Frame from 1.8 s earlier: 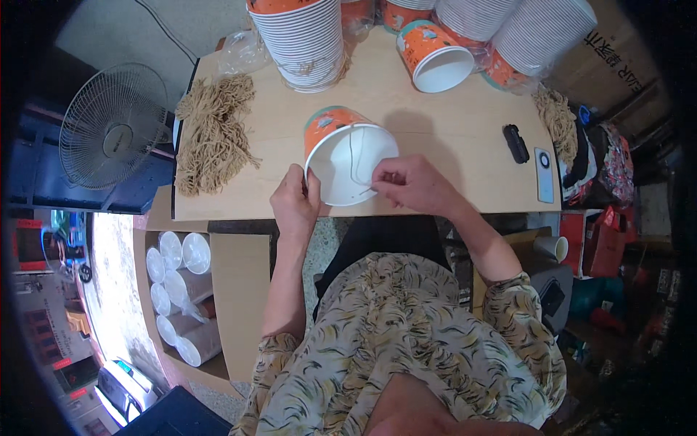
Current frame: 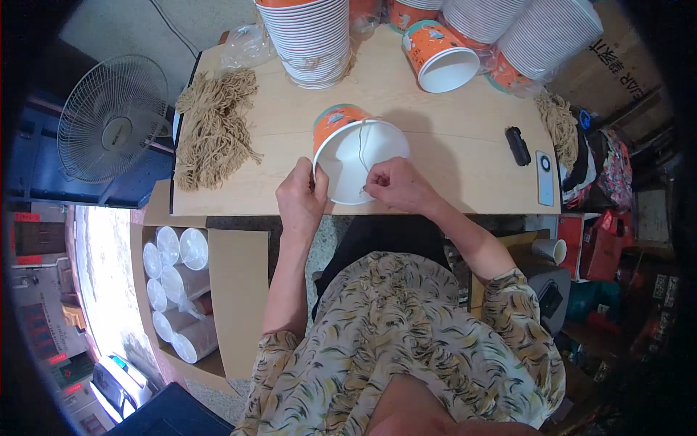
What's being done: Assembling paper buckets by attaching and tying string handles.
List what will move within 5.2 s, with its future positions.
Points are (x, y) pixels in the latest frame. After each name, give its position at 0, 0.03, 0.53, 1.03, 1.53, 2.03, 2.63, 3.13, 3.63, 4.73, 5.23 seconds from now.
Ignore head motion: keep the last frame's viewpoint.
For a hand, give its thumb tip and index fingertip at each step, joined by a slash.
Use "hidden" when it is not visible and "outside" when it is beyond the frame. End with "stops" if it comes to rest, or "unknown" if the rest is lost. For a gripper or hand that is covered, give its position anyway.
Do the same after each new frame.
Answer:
orange Halloween paper bucket: (358, 154) (358, 154) (357, 154) (358, 152) (346, 140) (328, 131) (326, 130) (332, 131) (333, 130) (345, 125) (347, 138)
piece of jute string: (360, 153) (360, 153) (357, 153) (356, 151) (341, 133) (326, 133) (321, 132) (324, 132) (325, 133) (356, 131) (362, 149)
left hand: (320, 165)/(310, 181) (320, 165)/(310, 181) (318, 166)/(309, 181) (319, 165)/(311, 179) (312, 154)/(303, 165) (352, 179)/(347, 145) (350, 172)/(346, 152) (354, 175)/(353, 158) (359, 175)/(356, 155) (361, 168)/(357, 159) (345, 165)/(355, 158)
right hand: (370, 189)/(374, 191) (369, 190)/(373, 192) (368, 191)/(373, 195) (371, 192)/(376, 194) (376, 189)/(375, 186) (364, 170)/(354, 165) (384, 159)/(384, 148) (362, 178)/(367, 171) (366, 182)/(361, 178) (372, 157)/(372, 155) (369, 140)/(373, 144)

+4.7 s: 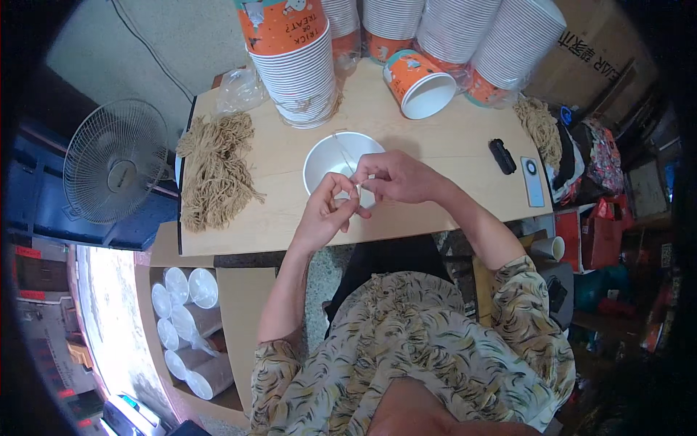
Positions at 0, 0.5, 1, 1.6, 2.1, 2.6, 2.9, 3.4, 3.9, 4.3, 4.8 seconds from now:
orange Halloween paper bucket: (340, 161) (343, 173) (340, 171) (344, 170) (346, 169) (349, 173) (355, 181) stops
piece of jute string: (350, 166) (357, 181) (354, 183) (352, 181) (345, 178) (346, 179) (352, 182) (351, 189) (354, 185) (354, 185) (359, 182)
left hand: (358, 199)/(354, 191) (344, 198)/(352, 191) (342, 190)/(350, 196) (342, 192)/(344, 188) (343, 190)/(341, 179) (340, 190)/(340, 185) (338, 186)/(340, 184) (344, 189)/(344, 186) (351, 193)/(351, 188) stops
right hand: (367, 188)/(367, 186) (363, 173)/(367, 176) (360, 175)/(359, 176) (355, 166)/(354, 170) (350, 177)/(351, 181) (351, 178)/(354, 183) (361, 175)/(358, 172) (357, 191)/(358, 191) (357, 186)/(360, 191) (357, 185)/(361, 192) (360, 186)/(356, 189)

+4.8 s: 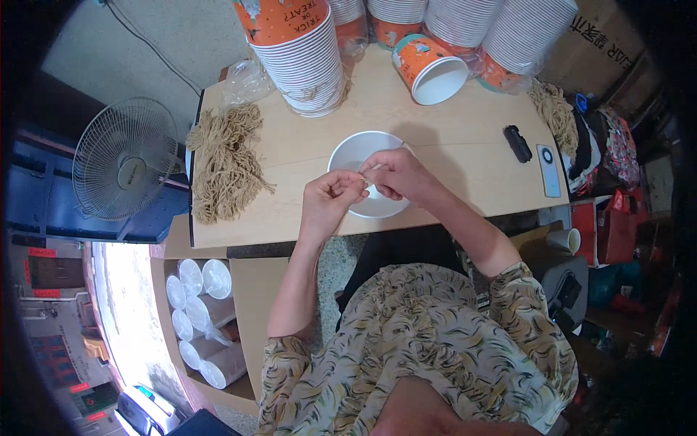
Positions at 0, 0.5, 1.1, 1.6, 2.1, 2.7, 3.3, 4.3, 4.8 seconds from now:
orange Halloween paper bucket: (368, 168) (369, 169) (374, 169) (374, 170) (376, 174) (380, 171) (380, 171) (385, 176) (385, 172)
piece of jute string: (368, 171) (370, 175) (369, 179) (368, 177) (372, 170) (370, 173) (370, 172) (394, 175) (400, 179)
left hand: (360, 183)/(361, 180) (362, 186)/(358, 184) (360, 185)/(356, 184) (361, 185)/(361, 174) (362, 184)/(363, 169) (369, 186)/(360, 169) (369, 185)/(363, 170) (347, 200)/(345, 198) (356, 208)/(350, 172)
right hand: (369, 175)/(365, 178) (370, 184)/(370, 185) (373, 178)/(370, 180) (377, 175)/(376, 179) (382, 166)/(377, 169) (376, 179)/(376, 177) (376, 176)/(375, 180) (429, 161)/(427, 164) (431, 169)/(428, 169)

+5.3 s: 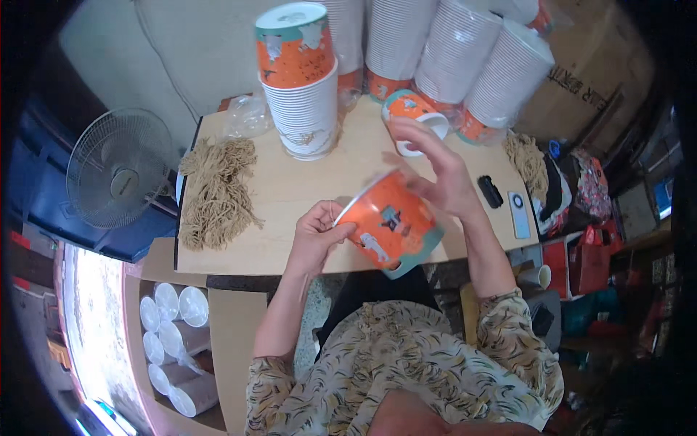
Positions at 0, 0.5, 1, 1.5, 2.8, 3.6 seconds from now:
orange Halloween paper bucket: (390, 223) (374, 131) outside (307, 20) (306, 42) (298, 60)
orange Halloween paper bucket: (425, 131) (425, 131) (425, 131) (425, 131) (425, 131) (410, 127)
left hand: (351, 224)/(345, 214) (318, 151)/(290, 119) outside (236, 38)/(260, 31) (288, 114)/(288, 111) (396, 137)/(386, 128)
right hand: (398, 181)/(398, 130) (392, 205)/(437, 91) outside outside (333, 8)/outside (438, 130)/(442, 129)

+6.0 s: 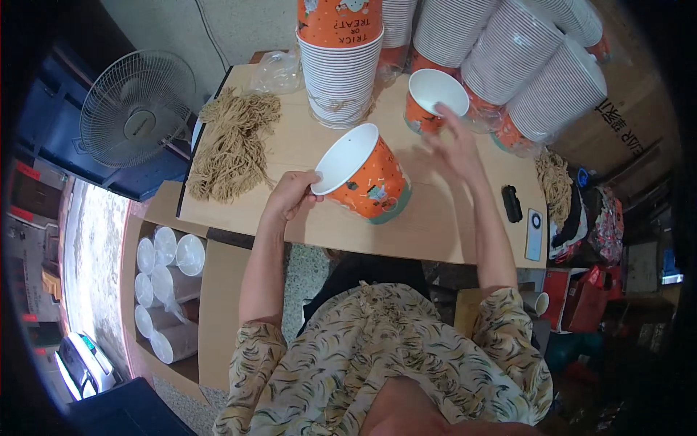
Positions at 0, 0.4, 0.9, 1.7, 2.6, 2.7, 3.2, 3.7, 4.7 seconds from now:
orange Halloween paper bucket: (362, 174) (365, 182) (361, 181) (364, 198) (297, 150) (277, 162) (301, 160) (371, 176) (373, 175)
left hand: (319, 174)/(325, 182) (327, 184)/(333, 193) (327, 172)/(340, 179) (349, 168)/(357, 178) (284, 167)/(282, 166) (261, 174)/(260, 173) (303, 200)/(301, 191) (356, 210)/(354, 199) (286, 204)/(286, 208)
right hand: (427, 142)/(441, 109) (371, 194)/(390, 150) (367, 191)/(386, 151) (363, 192)/(367, 172) (357, 258)/(354, 253) (389, 223)/(389, 208) (291, 283)/(280, 256) (366, 252)/(366, 248) (369, 244)/(368, 240)

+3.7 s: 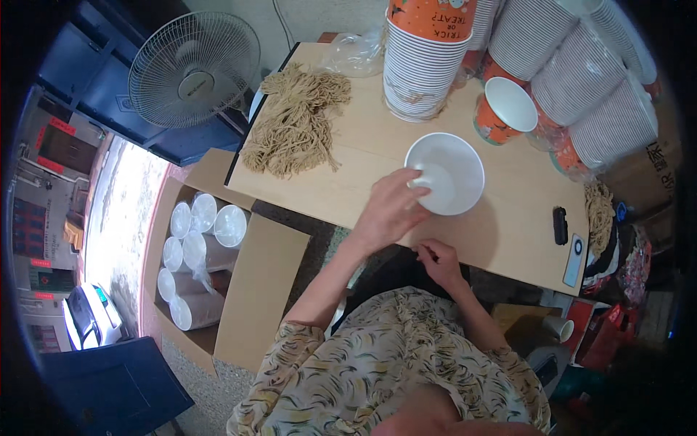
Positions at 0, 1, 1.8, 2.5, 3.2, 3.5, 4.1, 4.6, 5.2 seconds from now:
orange Halloween paper bucket: (444, 174) (444, 174) (444, 174) (444, 174) (443, 195) (444, 196) (446, 197) (448, 193) (431, 165)
piece of jute string: hidden (343, 175) (429, 274) stops
left hand: (424, 207)/(424, 196) (345, 191)/(344, 194) (432, 241)/(434, 237) (433, 243)/(433, 244) (410, 215)/(408, 221) (411, 218)/(410, 221) (411, 219)/(409, 223) (414, 217)/(412, 222) (413, 200)/(416, 203)
right hand: (418, 250)/(418, 247) (423, 243)/(422, 239) (446, 241)/(444, 245) (443, 248)/(441, 248) (438, 224)/(440, 229) (433, 222)/(435, 227) (434, 223)/(436, 227) (429, 225)/(432, 227) (434, 231)/(441, 216)

